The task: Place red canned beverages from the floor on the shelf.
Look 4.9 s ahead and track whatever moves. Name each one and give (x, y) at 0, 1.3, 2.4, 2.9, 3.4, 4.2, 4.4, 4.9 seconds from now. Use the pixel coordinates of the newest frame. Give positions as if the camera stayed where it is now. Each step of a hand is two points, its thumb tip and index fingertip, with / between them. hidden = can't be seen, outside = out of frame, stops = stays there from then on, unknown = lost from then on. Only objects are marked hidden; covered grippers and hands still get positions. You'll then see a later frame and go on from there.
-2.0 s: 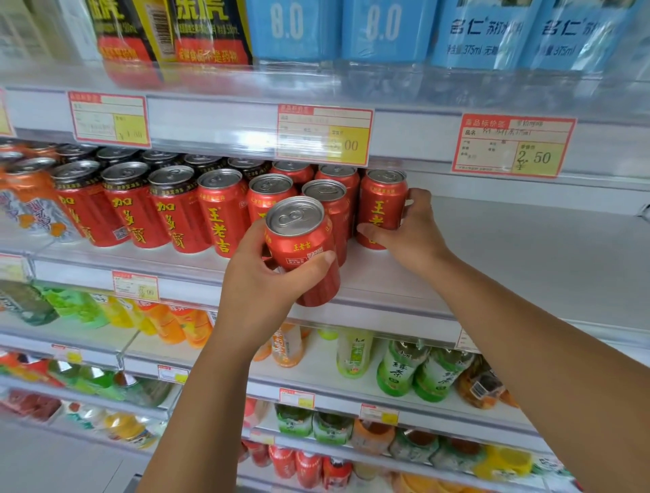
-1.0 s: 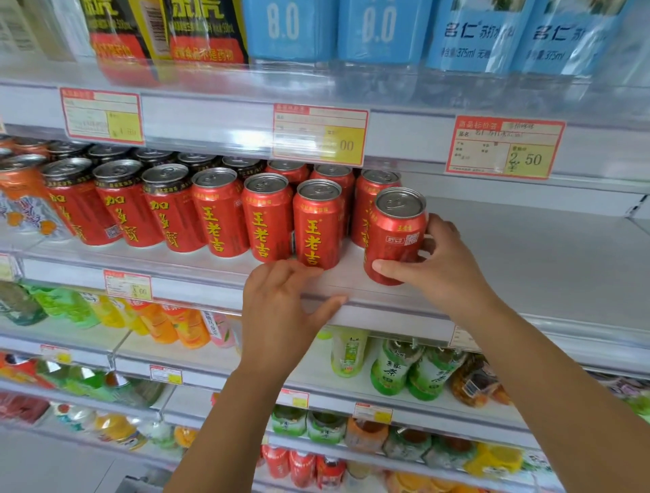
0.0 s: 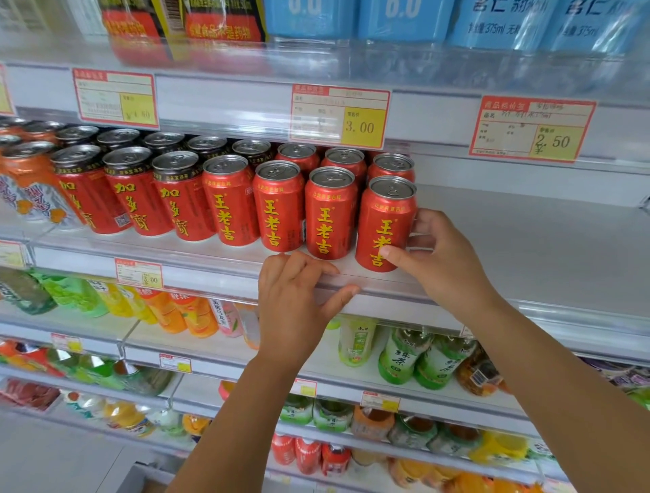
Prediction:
red Wanglaoji can: (385, 224) hidden hidden hidden (390, 199) stops
red Wanglaoji can: outside outside outside outside outside (515, 242) (487, 233) (456, 209)
red Wanglaoji can: outside outside outside outside (559, 463) (399, 263) (380, 253) (368, 240)
left hand: (354, 280)/(331, 271) outside outside outside outside/(588, 449) (444, 281)/(420, 223) (422, 264)/(394, 212) (412, 254)/(379, 200)
right hand: (379, 247)/(402, 213) outside outside outside outside (492, 252)/(533, 201) (468, 232)/(511, 193) (446, 223)/(474, 187)

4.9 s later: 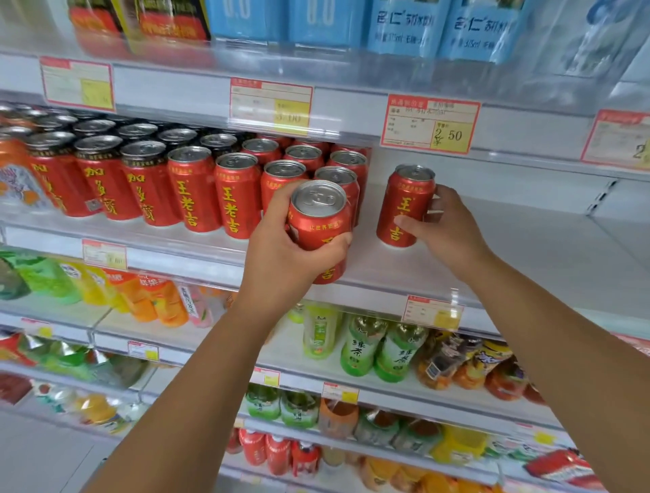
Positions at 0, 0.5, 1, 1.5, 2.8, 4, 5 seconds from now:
red Wanglaoji can: (405, 205) (394, 171) (388, 165) stops
red Wanglaoji can: (320, 230) (321, 228) (322, 228) (358, 234) (386, 178) hidden hidden
left hand: (346, 238)/(318, 188) (356, 236)/(321, 184) (350, 240)/(323, 188) (390, 237)/(359, 190) (352, 290)/(329, 264) outside outside
right hand: (394, 218)/(423, 187) (386, 178)/(407, 160) (383, 172)/(405, 156) (374, 274)/(378, 202) (373, 196)/(401, 174) outside outside

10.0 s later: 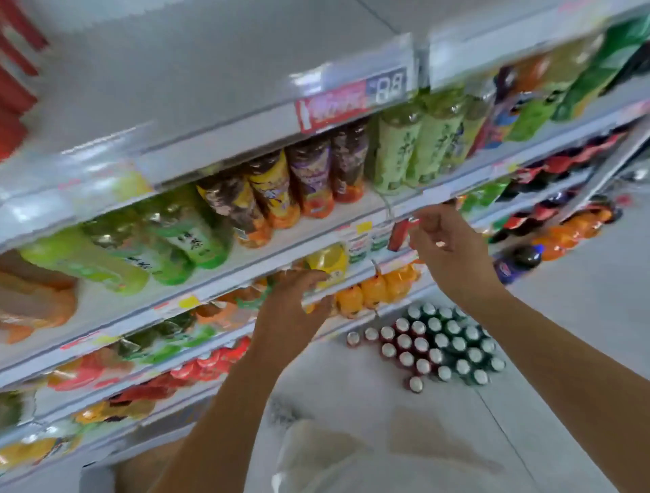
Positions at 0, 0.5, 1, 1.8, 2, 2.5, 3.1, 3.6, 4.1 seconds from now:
red Wanglaoji can: (414, 384) (414, 384) (414, 384) (442, 352) (474, 297) (425, 76) (148, 7) (112, 17) outside
red Wanglaoji can: (388, 351) (388, 351) (388, 351) (407, 328) (424, 271) (255, 99) outside outside outside
left hand: (331, 297)/(332, 279) (388, 367)/(388, 350) (388, 368)/(391, 342) (411, 344)/(410, 316) (434, 294)/(430, 253) (293, 135)/(227, 36) outside outside outside
right hand: (413, 227)/(412, 216) (445, 363)/(449, 361) (405, 391)/(426, 383) (430, 357)/(451, 350) (459, 309)/(484, 290) (402, 106)/(455, 39) (109, 10)/outside (110, 57)/outside (49, 22)/outside

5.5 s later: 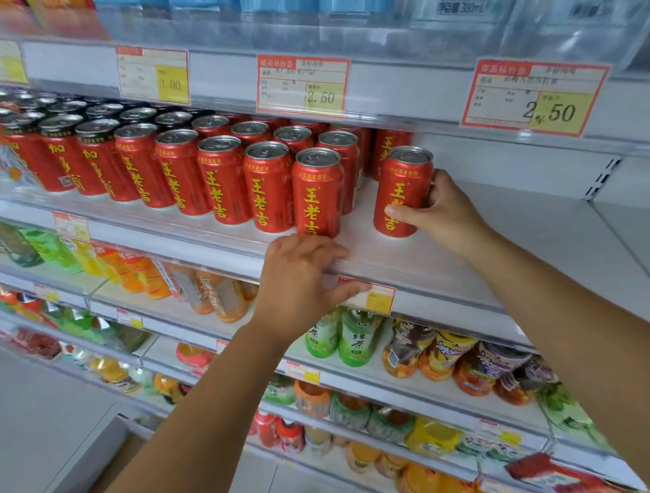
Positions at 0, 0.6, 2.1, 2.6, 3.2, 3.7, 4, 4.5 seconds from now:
red Wanglaoji can: (402, 191) (385, 167) hidden hidden hidden hidden (385, 167) (385, 167)
red Wanglaoji can: outside outside outside outside outside outside (646, 461) (466, 219)
red Wanglaoji can: hidden hidden outside outside outside outside (552, 423) (335, 275)
left hand: (369, 280)/(345, 256) (370, 281)/(348, 255) outside outside outside outside/(541, 487) (602, 480)/(572, 392) (357, 269)/(338, 226)
right hand: (383, 212)/(408, 176) (368, 182)/(401, 168) outside outside outside outside (616, 466)/outside (437, 222)/(494, 177)

